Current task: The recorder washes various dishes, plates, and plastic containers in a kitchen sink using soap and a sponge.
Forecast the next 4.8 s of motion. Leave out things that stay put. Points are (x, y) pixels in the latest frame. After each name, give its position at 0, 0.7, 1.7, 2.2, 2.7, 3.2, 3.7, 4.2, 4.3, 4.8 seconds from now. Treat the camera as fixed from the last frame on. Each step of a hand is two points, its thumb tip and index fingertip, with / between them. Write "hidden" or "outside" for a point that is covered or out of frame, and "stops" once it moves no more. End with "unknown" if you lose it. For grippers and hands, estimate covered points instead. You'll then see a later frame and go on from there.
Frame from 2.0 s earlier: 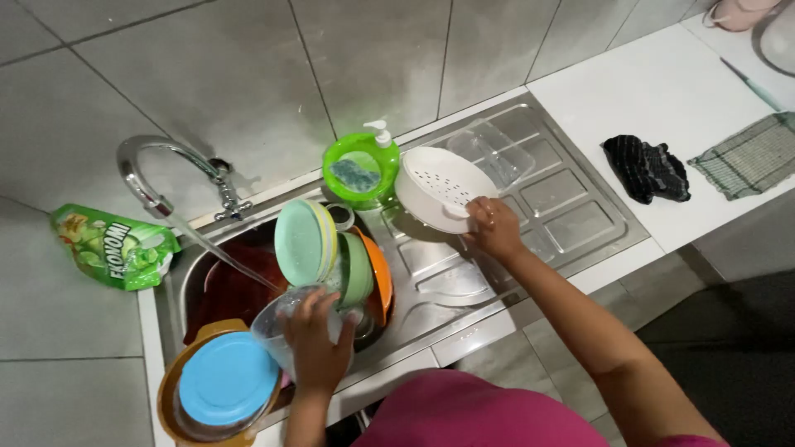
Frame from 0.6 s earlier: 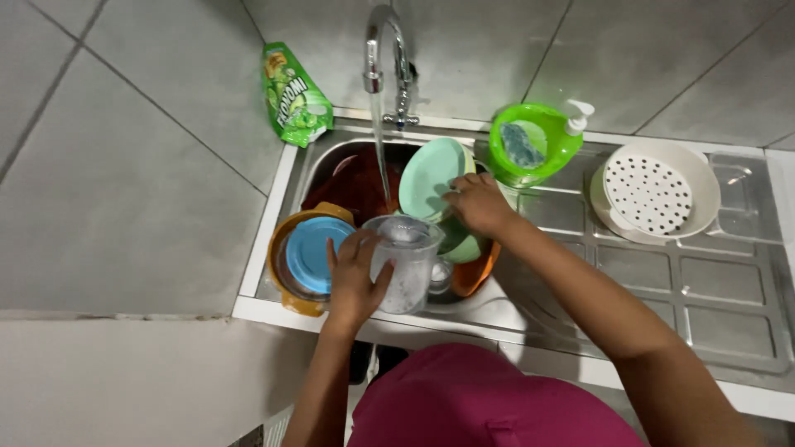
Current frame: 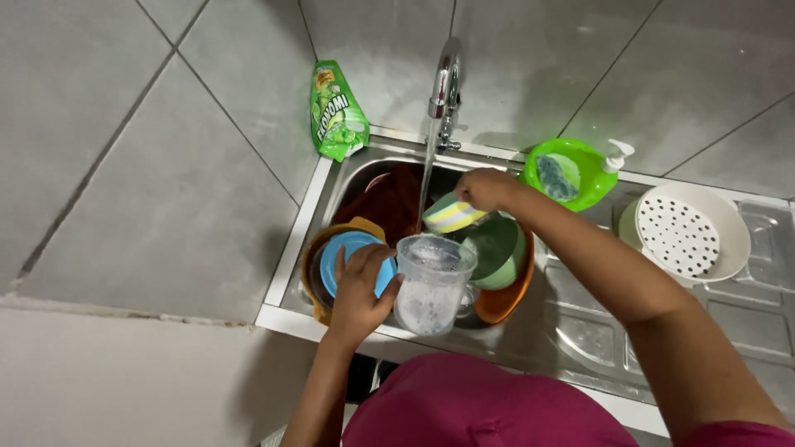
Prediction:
mint green plate: (447, 205) (436, 205) (418, 197) (408, 193) (423, 169) (448, 171) (454, 172) (449, 180) (452, 176) (426, 182)
yellow plate: (452, 214) (435, 210) (438, 212) (445, 219) (468, 227) stops
lavender plate: (456, 219) (437, 217) (438, 223) (443, 230) hidden hidden hidden hidden hidden hidden
yellow plate: (460, 223) (440, 226) (438, 232) (443, 236) (447, 233) (447, 233) (447, 233) hidden hidden hidden
left hand: (399, 277)/(394, 253) (408, 261)/(401, 239) (435, 229)/(407, 195) (425, 225)/(403, 202) (441, 166)/(417, 135) (425, 162)/(398, 149) (432, 161)/(398, 145) (460, 164)/(436, 134) (438, 166)/(413, 140) (370, 166)/(397, 160)
right hand: (467, 202)/(464, 202) (425, 201)/(430, 198) (411, 196)/(418, 198) (409, 177)/(415, 181) (448, 151)/(438, 145) (494, 156)/(476, 153) (500, 160)/(482, 154) (492, 166)/(475, 162) (499, 164)/(484, 161) (480, 168)/(462, 167)

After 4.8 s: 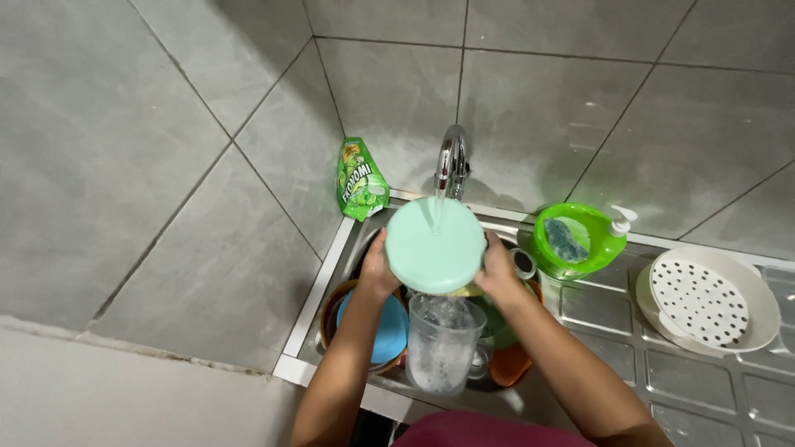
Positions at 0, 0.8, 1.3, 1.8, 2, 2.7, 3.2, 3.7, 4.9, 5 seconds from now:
mint green plate: (435, 245) (415, 243) (458, 253) (436, 245) (427, 243) (447, 249) (441, 253) (433, 251) (455, 250) (447, 253)
left hand: (384, 229)/(409, 224) (429, 268)/(437, 252) (443, 276)/(439, 256) (396, 252)/(414, 253) (391, 254)/(407, 251) (400, 256)/(425, 252) (395, 263)/(420, 257) (389, 257)/(411, 250) (462, 301)/(445, 256) (456, 297)/(444, 256)
right hand: (488, 231)/(471, 230) (466, 228)/(443, 232) (480, 261)/(479, 243) (477, 261)/(456, 252) (471, 256)/(470, 234) (410, 277)/(405, 251) (415, 283)/(404, 254) (477, 244)/(486, 228) (472, 251)/(488, 233) (457, 246)/(474, 234)

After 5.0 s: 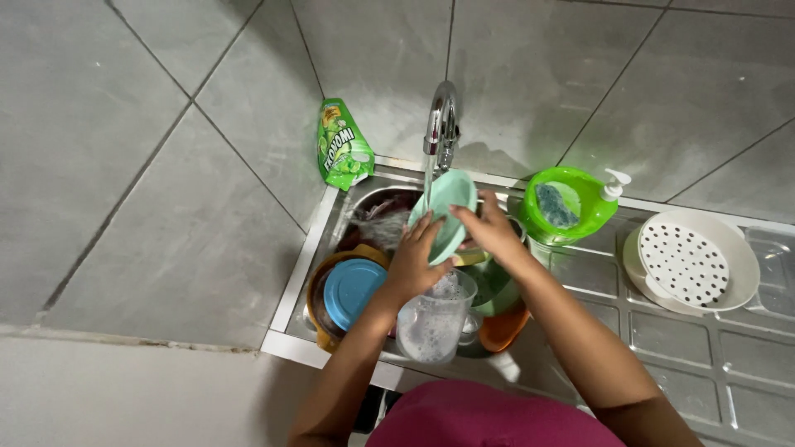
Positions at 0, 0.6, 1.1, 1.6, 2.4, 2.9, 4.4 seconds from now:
mint green plate: (443, 216) (409, 204) (441, 217) (477, 208) (742, 260) (709, 263) (746, 362)
left hand: (454, 260)/(441, 219) (409, 223)/(411, 204) (408, 215)/(421, 208) (415, 227)/(408, 215) (442, 294)/(441, 273) (457, 292)/(458, 272) (423, 292)/(418, 271)
right hand: (454, 208)/(471, 196) (414, 205)/(418, 175) (486, 203)/(482, 197) (510, 213)/(513, 197) (712, 300)/(715, 286) (685, 301)/(688, 286) (481, 245)/(478, 233)

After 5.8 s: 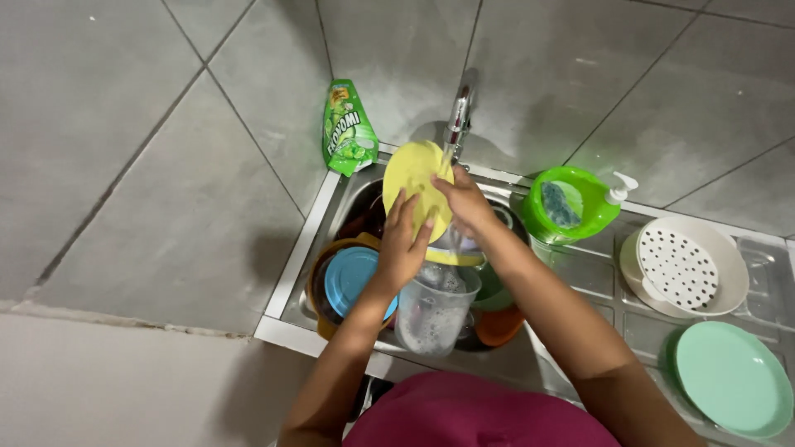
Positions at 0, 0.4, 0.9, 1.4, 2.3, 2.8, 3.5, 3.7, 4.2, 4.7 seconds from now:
yellow plate: (417, 190) (450, 208) (451, 215) (467, 207) (389, 190) (438, 206) (453, 208) (453, 213) (448, 207) (426, 195)
left hand: (430, 222)/(416, 195) (445, 189)/(429, 164) (448, 186)/(434, 177) (431, 218)/(418, 194) (357, 200)/(383, 205) (398, 207)/(416, 212) (477, 224)/(463, 182) (470, 218)/(451, 186) (450, 244)/(459, 221) (426, 222)/(422, 205)
right hand: (432, 178)/(429, 171) (474, 196)/(470, 185) (480, 205)/(473, 199) (498, 196)/(492, 190) (419, 190)/(419, 185) (472, 210)/(458, 210) (482, 219)/(478, 211) (483, 217)/(479, 209) (473, 200)/(462, 200) (444, 180)/(435, 177)

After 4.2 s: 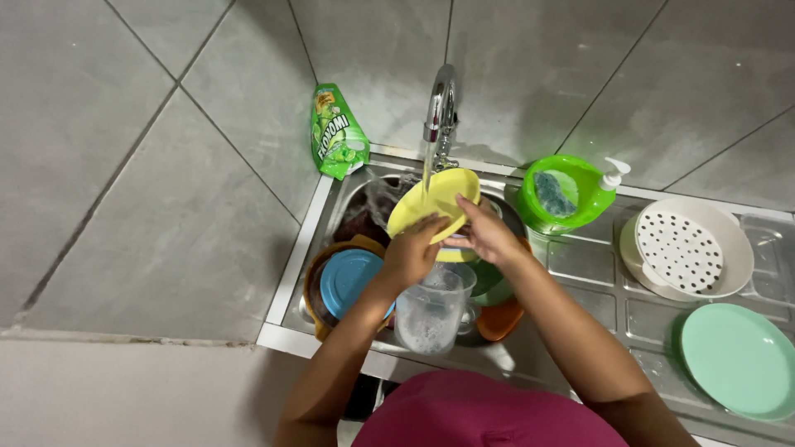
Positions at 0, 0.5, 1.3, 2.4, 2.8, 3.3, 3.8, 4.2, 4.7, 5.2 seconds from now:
yellow plate: (434, 205) (413, 194) (445, 216) (752, 361) (733, 372) (739, 379) stops
lavender plate: (456, 243) (456, 243) hidden (507, 247) (518, 256) (501, 227) (464, 204) (427, 203) (408, 207) (444, 209)
left hand: (441, 242)/(447, 218) (415, 221)/(410, 205) (446, 263)/(441, 227) (454, 250)/(446, 249) (450, 249)/(443, 241) (446, 229)/(442, 229) (425, 188)/(422, 194) (394, 195)/(394, 197) (356, 211)/(367, 206) (394, 209)/(388, 191)
right hand: (461, 196)/(452, 196) (432, 178)/(423, 175) (466, 215)/(456, 212) (775, 397)/outside (744, 414)/(759, 419) (709, 358)/(777, 372) (526, 241)/(538, 223) (438, 213)/(444, 198) (448, 202)/(429, 208) (469, 212)/(471, 203)

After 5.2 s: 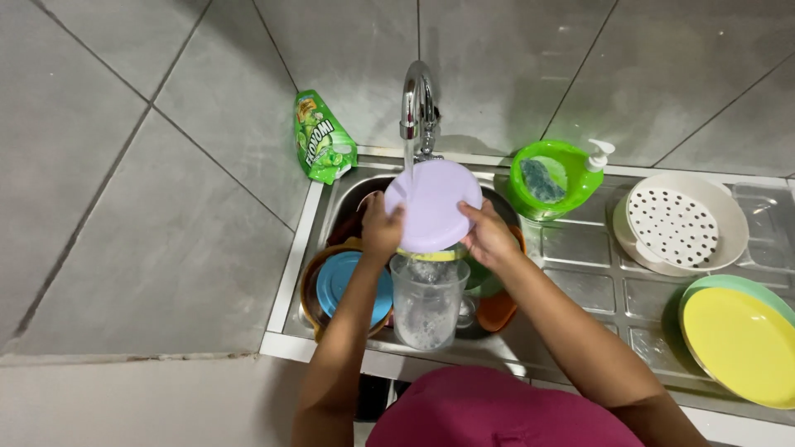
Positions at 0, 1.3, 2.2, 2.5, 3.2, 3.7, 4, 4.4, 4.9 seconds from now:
lavender plate: (434, 205) (389, 207) (402, 207) (415, 210) (429, 210) (446, 201) (459, 198) (466, 191) (586, 219)
mint green plate: (438, 242) (438, 242) (438, 242) hidden hidden hidden hidden (420, 237) (430, 231)
left hand: (388, 206)/(380, 189) (392, 227)/(386, 202) (364, 210)/(378, 201) (375, 214)/(389, 206) (454, 218)/(439, 187) (461, 229)/(453, 199) (436, 244)/(434, 220) (427, 254)/(423, 242) (434, 247)/(432, 245)
right hand: (462, 203)/(464, 195) (413, 179)/(400, 184) (448, 202)/(445, 203) (452, 208)/(442, 207) (461, 219)/(462, 206) (472, 219)/(482, 198) (485, 217)/(495, 195) (495, 219)/(509, 190) (604, 255)/(626, 241)

